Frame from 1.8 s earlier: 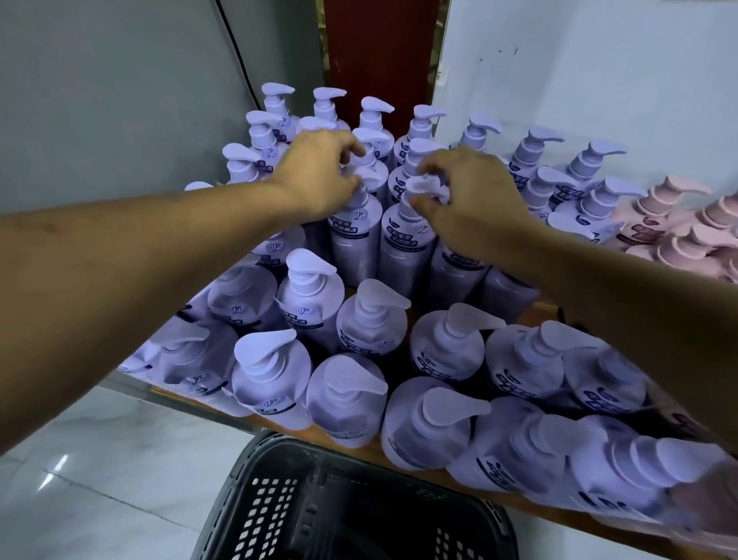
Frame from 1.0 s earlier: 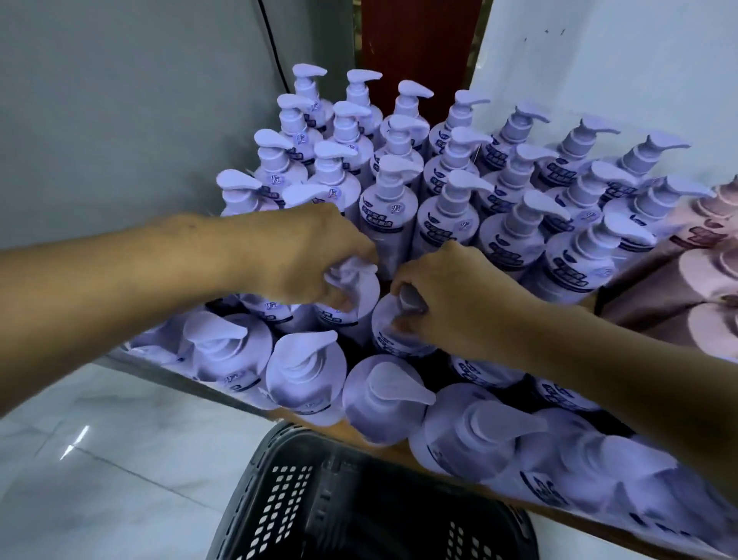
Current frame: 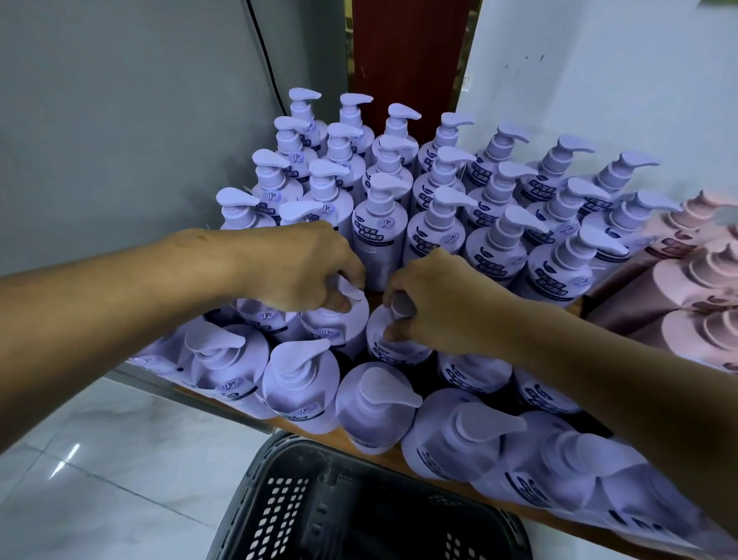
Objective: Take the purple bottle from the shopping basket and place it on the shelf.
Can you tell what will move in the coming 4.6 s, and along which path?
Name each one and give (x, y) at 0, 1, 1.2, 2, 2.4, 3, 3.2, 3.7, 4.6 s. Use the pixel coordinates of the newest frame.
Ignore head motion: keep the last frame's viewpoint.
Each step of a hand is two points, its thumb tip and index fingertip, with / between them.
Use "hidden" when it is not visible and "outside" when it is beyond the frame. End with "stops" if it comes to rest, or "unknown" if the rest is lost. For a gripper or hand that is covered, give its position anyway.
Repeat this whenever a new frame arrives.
purple pump bottle: (378, 231) (368, 257) (360, 266) (347, 263) stops
purple pump bottle: (435, 237) (423, 263) (419, 273) (492, 273) (492, 273) (492, 273) (492, 273) (492, 273) hidden
purple pump bottle: (495, 254) (495, 254) (495, 254) (495, 254) (498, 268) (496, 300) (493, 301) (494, 305) (474, 302)
purple pump bottle: (557, 275) (557, 275) (557, 275) (557, 275) (578, 278) (580, 313) (576, 314) (577, 316) (562, 315)
purple pump bottle: (551, 224) (551, 224) (551, 224) (551, 224) (551, 224) (551, 224) (551, 224) (551, 224) (555, 241)
left hand: (359, 306)/(363, 299) (386, 230)/(365, 229) (381, 239)/(362, 238) (432, 234)/(470, 195) (535, 242)/(524, 213) (527, 282)/(509, 265) (523, 286)/(512, 267) (537, 288)/(536, 271) (586, 211)/(585, 177)
right hand: (378, 328)/(392, 309) (411, 237)/(430, 230) (404, 244)/(429, 240) (508, 181)/(498, 185) (562, 249)/(586, 242) (567, 283)/(584, 275) (564, 286)/(581, 278) (578, 306)/(581, 285) (615, 219)/(626, 206)

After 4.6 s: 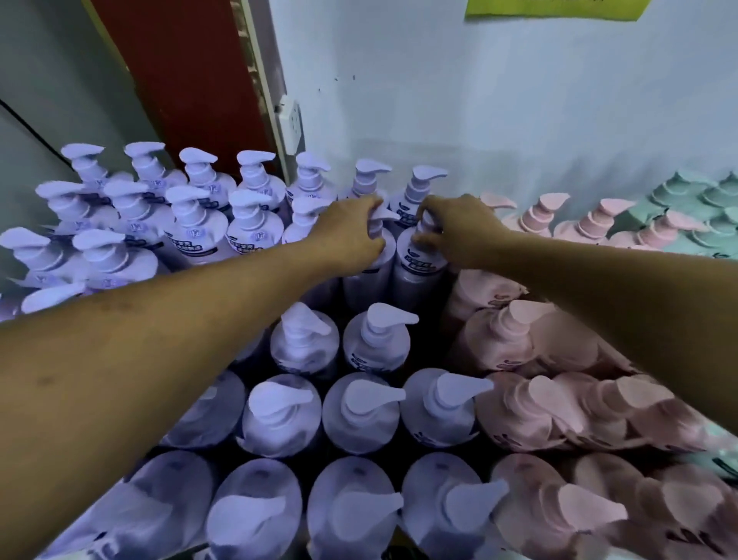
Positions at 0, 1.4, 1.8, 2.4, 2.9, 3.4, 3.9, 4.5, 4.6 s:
purple pump bottle: (419, 256) (429, 318) (430, 322) (430, 324) (430, 335) stops
purple pump bottle: (369, 263) (375, 271) (368, 253) (368, 253) (368, 253) (368, 253) (369, 260) (375, 283) (373, 283)
purple pump bottle: (411, 206) (411, 206) (411, 206) (411, 206) (411, 206) (411, 206) (410, 223) (418, 261) (423, 270)
left hand: (381, 233)/(380, 198) (383, 223)/(398, 211) (398, 373)/(386, 312) (395, 332)/(369, 320) (392, 326)/(368, 313) (409, 311)/(399, 278) (388, 221)/(381, 210) (388, 252)/(369, 247) (385, 252)/(363, 250)
right hand: (415, 233)/(425, 218) (412, 287)/(432, 276) (413, 294)/(425, 279) (414, 303)/(423, 289) (417, 316)/(428, 297) (412, 311)/(428, 307) (403, 193)/(406, 169) (394, 235)/(412, 231) (398, 244)/(423, 242)

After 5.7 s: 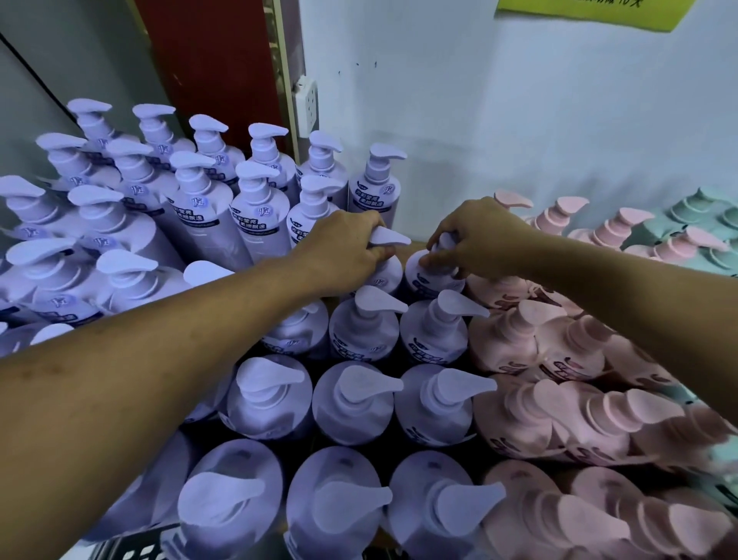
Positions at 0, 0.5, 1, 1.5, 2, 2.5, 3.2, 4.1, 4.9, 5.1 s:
purple pump bottle: (312, 221) (312, 221) (312, 221) (307, 237) (208, 243) (178, 246) stops
purple pump bottle: (374, 193) (374, 193) (367, 203) (369, 204) (358, 218) (294, 247) (237, 251) (245, 252) stops
purple pump bottle: (321, 176) (321, 176) (321, 176) (321, 176) (321, 176) (321, 176) (321, 176) (312, 198) (308, 249) (306, 252)
left hand: (399, 241)/(379, 234) (368, 214)/(368, 212) (301, 196)/(303, 154) (318, 211)/(314, 203) (220, 214)/(205, 207) (184, 214)/(179, 206) (178, 213)/(176, 207) (187, 216)/(177, 209) (186, 216)/(172, 214) (187, 215)/(181, 206)
right hand: (418, 256)/(432, 249) (412, 191)/(441, 226) (363, 162)/(365, 156) (367, 160)/(369, 159) (350, 184)/(354, 178) (277, 208)/(282, 202) (214, 232)/(223, 220) (303, 156)/(306, 128) (289, 223)/(307, 217) (283, 230)/(299, 223)

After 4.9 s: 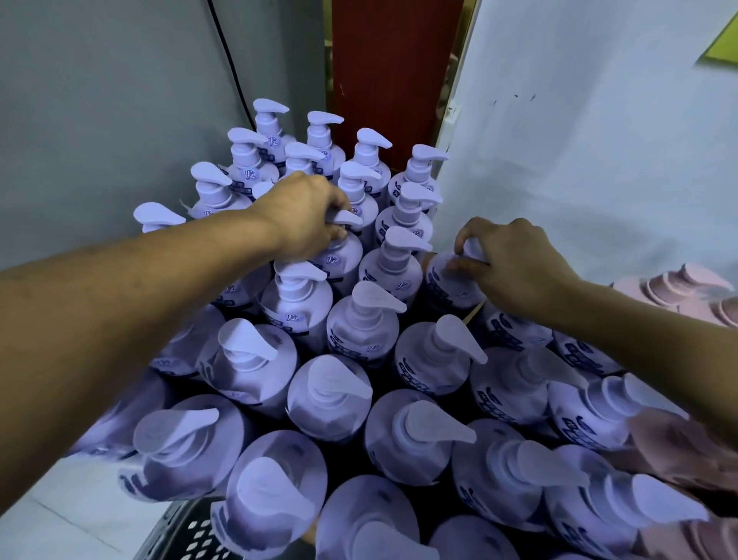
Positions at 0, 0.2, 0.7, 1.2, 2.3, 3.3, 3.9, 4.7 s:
purple pump bottle: (453, 283) (453, 287) (453, 298) stops
purple pump bottle: (413, 186) (413, 186) (413, 186) (413, 186) (441, 192) (459, 252) stops
purple pump bottle: (366, 171) (366, 171) (366, 171) (366, 171) (366, 171) (366, 171) (388, 170) (531, 271)
left hand: (345, 228)/(333, 224) (347, 226)/(340, 216) (346, 226)/(338, 218) (342, 227)/(342, 218) (344, 225)/(357, 205) stops
right hand: (448, 255)/(464, 251) (441, 262)/(456, 257) (445, 286)/(453, 272) (446, 296)/(452, 271) (464, 157)/(456, 155) (403, 133)/(414, 127) (394, 131)/(399, 128) (543, 249)/(537, 243)

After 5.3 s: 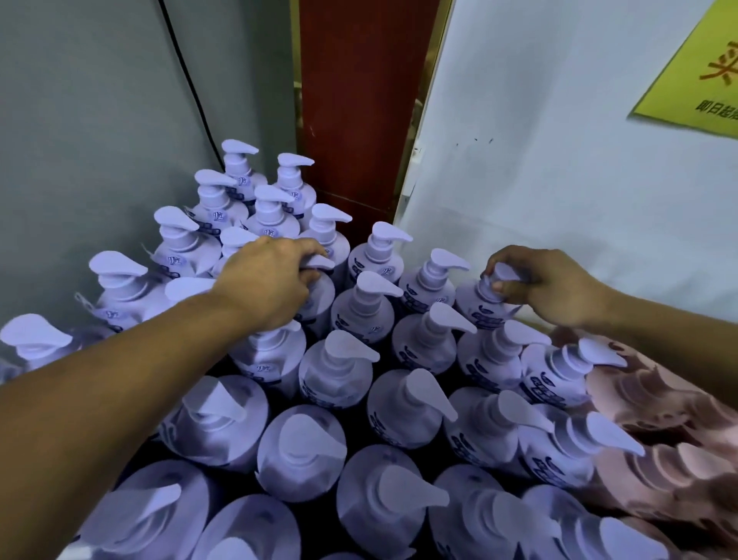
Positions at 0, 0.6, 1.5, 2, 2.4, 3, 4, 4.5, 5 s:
purple pump bottle: (314, 298) (312, 298) (313, 296) (313, 295) (315, 297) (311, 298) (297, 297) stops
purple pump bottle: (292, 194) (292, 194) (302, 200) (455, 203) (562, 281) (546, 320) stops
left hand: (315, 266)/(328, 249) (313, 266)/(326, 250) (311, 258)/(319, 240) (315, 267)/(329, 246) (316, 269)/(326, 254) (312, 268)/(324, 253) (194, 250)/(213, 233) (140, 520)/(172, 477) (91, 542)/(120, 484)
right hand: (493, 285)/(489, 280) (486, 286)/(485, 266) (288, 185)/(293, 170) (471, 175)/(470, 157) (576, 255)/(575, 231) (559, 310)/(548, 290) (459, 365)/(437, 310) (357, 522)/(347, 472) outside/(257, 546)

